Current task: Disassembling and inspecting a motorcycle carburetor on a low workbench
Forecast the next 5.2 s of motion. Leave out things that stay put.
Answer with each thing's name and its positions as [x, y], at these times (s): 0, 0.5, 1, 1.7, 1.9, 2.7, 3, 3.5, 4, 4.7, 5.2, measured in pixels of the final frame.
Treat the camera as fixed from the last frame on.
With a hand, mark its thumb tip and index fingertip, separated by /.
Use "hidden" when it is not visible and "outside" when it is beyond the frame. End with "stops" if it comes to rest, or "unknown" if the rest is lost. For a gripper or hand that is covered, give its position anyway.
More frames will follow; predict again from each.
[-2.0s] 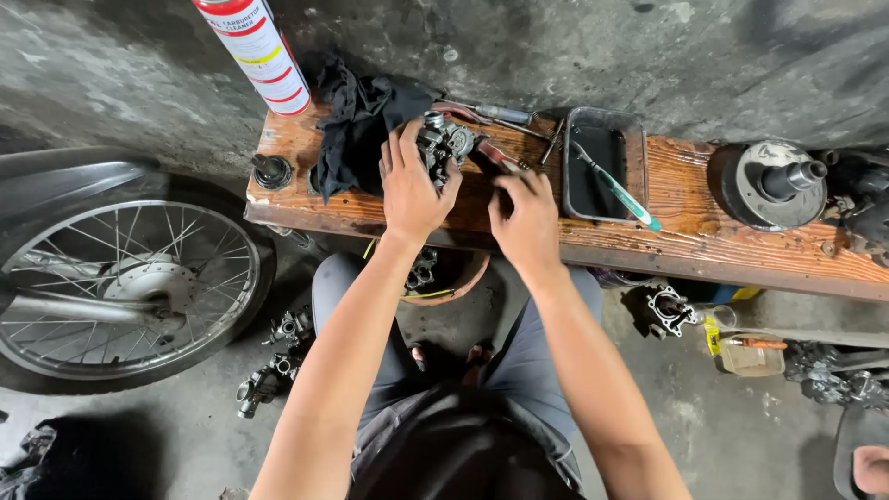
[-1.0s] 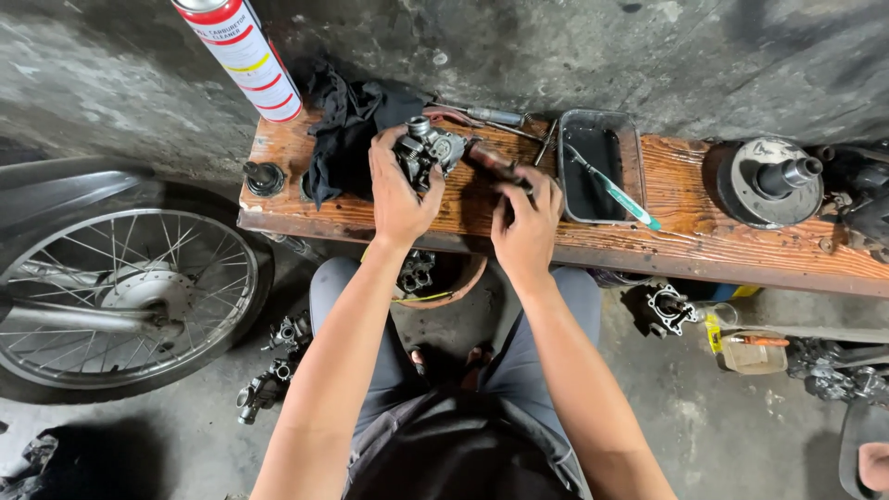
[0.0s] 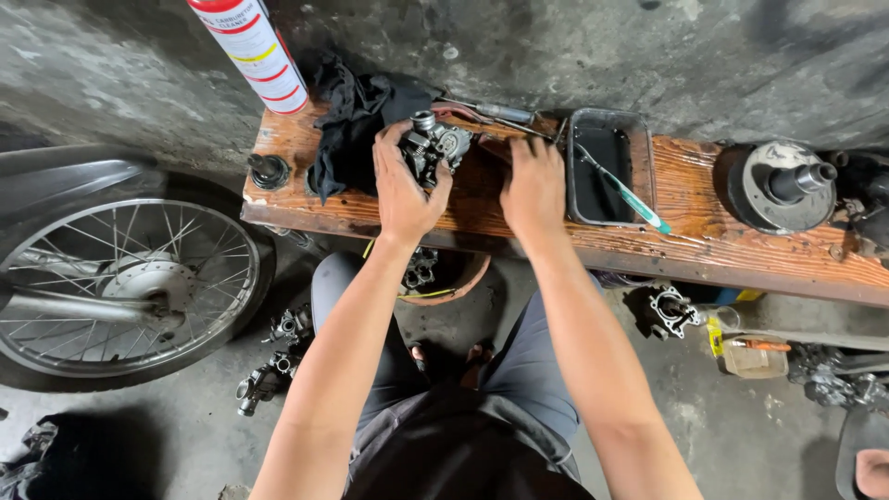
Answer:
silver carburetor body: [433, 147] [433, 144] [433, 145] [436, 146] [432, 149] [428, 150] [448, 152] [470, 117] [465, 116] [449, 124] [449, 124]
red-handled screwdriver: [497, 144] [492, 120] [499, 142] stops
black rag: [354, 122] [354, 122] [354, 122] [354, 122] [354, 122] [354, 122] [354, 122] [354, 122] [354, 122] [373, 126] [346, 120]
left hand: [446, 164]/[414, 124] [446, 162]/[415, 122] [446, 166]/[417, 121] [455, 167]/[416, 115] [452, 174]/[402, 115] [451, 180]/[406, 124] [470, 188]/[434, 115] [482, 148]/[460, 86] [469, 145]/[453, 67] [357, 123]/[353, 106] [328, 162]/[319, 128]
right hand: [512, 181]/[513, 143] [508, 141]/[508, 110] [484, 215]/[479, 212] [483, 215]/[482, 222] [484, 213]/[483, 217] [483, 212]/[478, 213] [477, 218]/[483, 197] [483, 217]/[486, 190] [484, 215]/[486, 188] [484, 214]/[481, 198] [482, 210]/[475, 203]

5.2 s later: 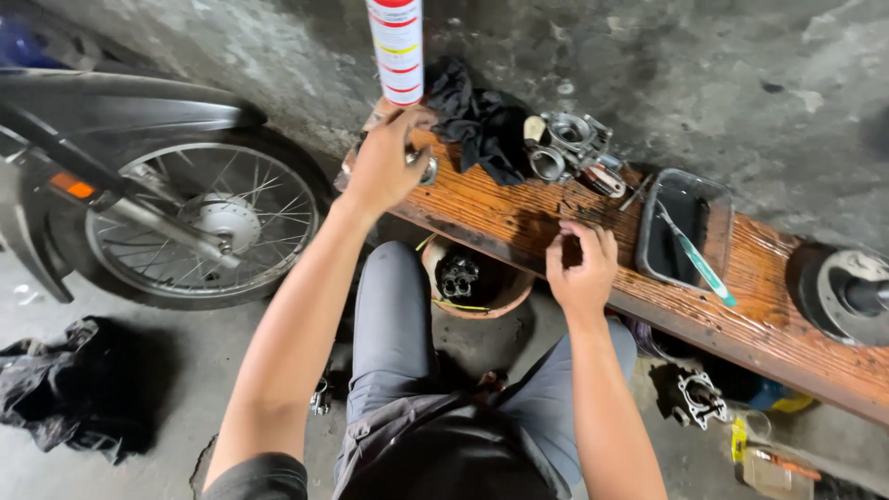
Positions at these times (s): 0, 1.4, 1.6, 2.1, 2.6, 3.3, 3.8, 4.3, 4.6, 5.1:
round metal carburetor cap: [422, 167] [504, 202] [504, 199] [481, 195] [479, 188] [479, 188] [479, 188] [479, 188] [479, 188] hidden
black diaphragm slide with needle: [366, 149] [366, 149] [366, 149] [366, 149] [363, 152] [503, 213] [535, 211] [502, 172] [491, 161] [501, 173]
left hand: [431, 154]/[434, 121] [510, 222]/[505, 198] [514, 221]/[504, 192] [493, 215]/[485, 185] [394, 148]/[352, 125] [504, 226]/[496, 200] [474, 184]/[490, 140] [466, 132]/[475, 122] [482, 150]/[481, 156] [498, 180]/[505, 153]
right hand: [562, 236]/[559, 227] [526, 231]/[527, 215] [526, 233]/[526, 212] [524, 230]/[524, 213] [525, 229]/[522, 214] [523, 231]/[535, 210] [523, 216]/[563, 191] [486, 189]/[514, 171] [492, 180]/[505, 159] [499, 178]/[509, 152]

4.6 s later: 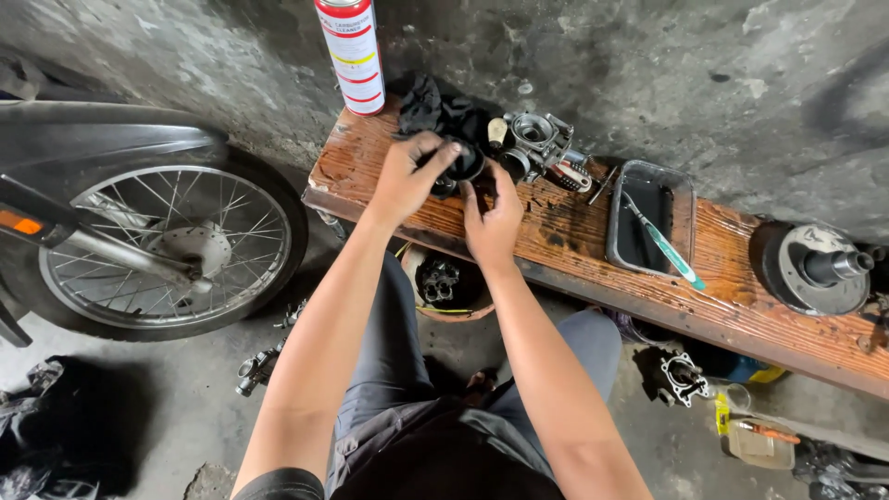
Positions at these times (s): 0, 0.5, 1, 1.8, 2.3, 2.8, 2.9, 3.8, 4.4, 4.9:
left hand: [455, 150]/[455, 157] [473, 179]/[478, 152] [460, 163]/[460, 160] [465, 168]/[462, 165] [459, 171]/[457, 170] [456, 180]/[460, 176] [458, 178]/[462, 173] [455, 180]/[458, 174] [475, 165]/[476, 159] [454, 183]/[454, 178]
right hand: [467, 180]/[478, 158] [474, 178]/[482, 151] [473, 182]/[482, 158] [478, 188]/[488, 178] [476, 186]/[490, 182] [469, 184]/[476, 184] [469, 184]/[474, 184] [480, 179]/[488, 184] [472, 187]/[479, 184] [479, 181]/[488, 182]

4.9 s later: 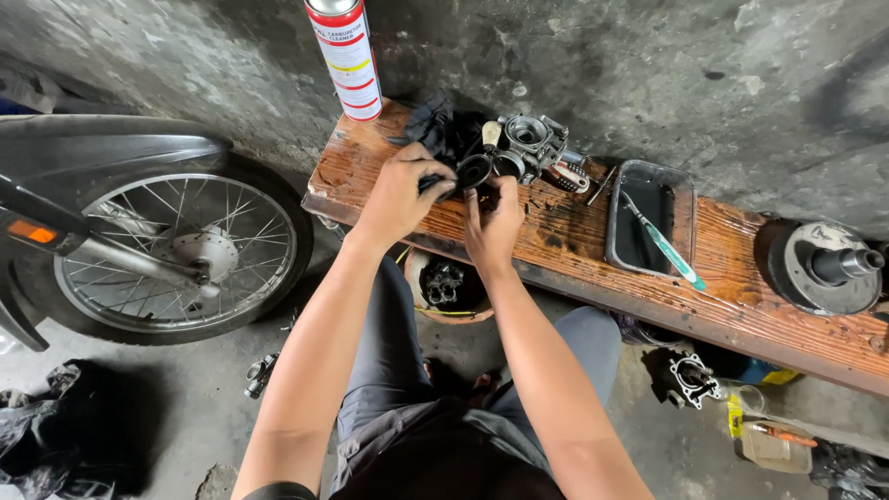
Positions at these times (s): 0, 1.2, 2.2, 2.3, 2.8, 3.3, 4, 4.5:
black diaphragm slide with needle: [475, 172] [462, 175] [461, 172] [462, 172] [464, 172] [459, 176] [467, 168] [446, 170]
left hand: [450, 186]/[450, 181] [440, 186]/[444, 181] [443, 185]/[444, 181] [440, 185]/[443, 182] [439, 182]/[439, 179] [437, 182]/[438, 181] [438, 183]/[436, 180] [436, 178]/[433, 173]
right hand: [476, 183]/[485, 184] [460, 181]/[456, 181] [464, 180]/[471, 168] [461, 182]/[468, 170] [459, 183]/[471, 169] [452, 188]/[467, 169] [464, 187]/[479, 184] [450, 187]/[463, 176]

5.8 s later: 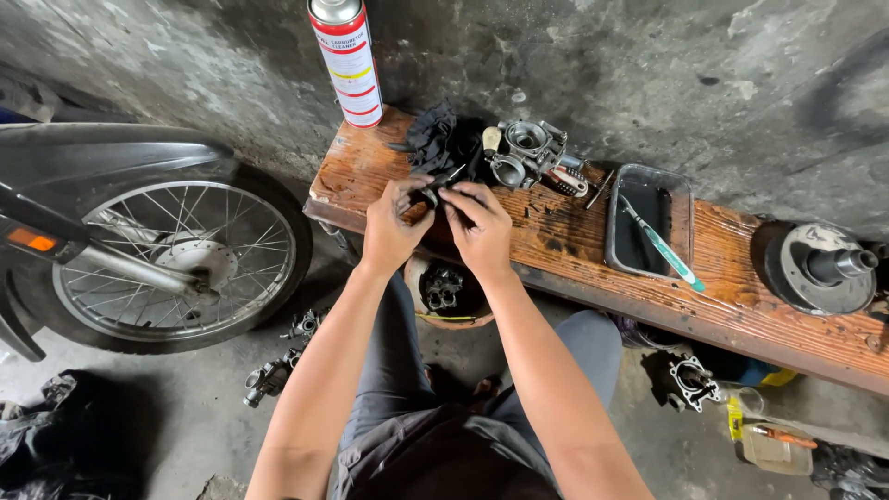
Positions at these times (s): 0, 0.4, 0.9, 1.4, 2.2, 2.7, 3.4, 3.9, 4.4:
left hand: [435, 210]/[424, 183] [438, 207]/[424, 180] [434, 207]/[435, 190] [433, 194]/[440, 168] [437, 208]/[441, 172] [437, 212]/[441, 175] [438, 208]/[443, 173] [433, 201]/[438, 168] [433, 204]/[432, 192]
right hand: [447, 202]/[440, 192] [452, 196]/[442, 185] [454, 194]/[448, 183] [459, 198]/[450, 186] [456, 193]/[450, 181] [458, 192]/[452, 182] [461, 191]/[456, 179] [455, 202]/[449, 193] [460, 194]/[456, 184]

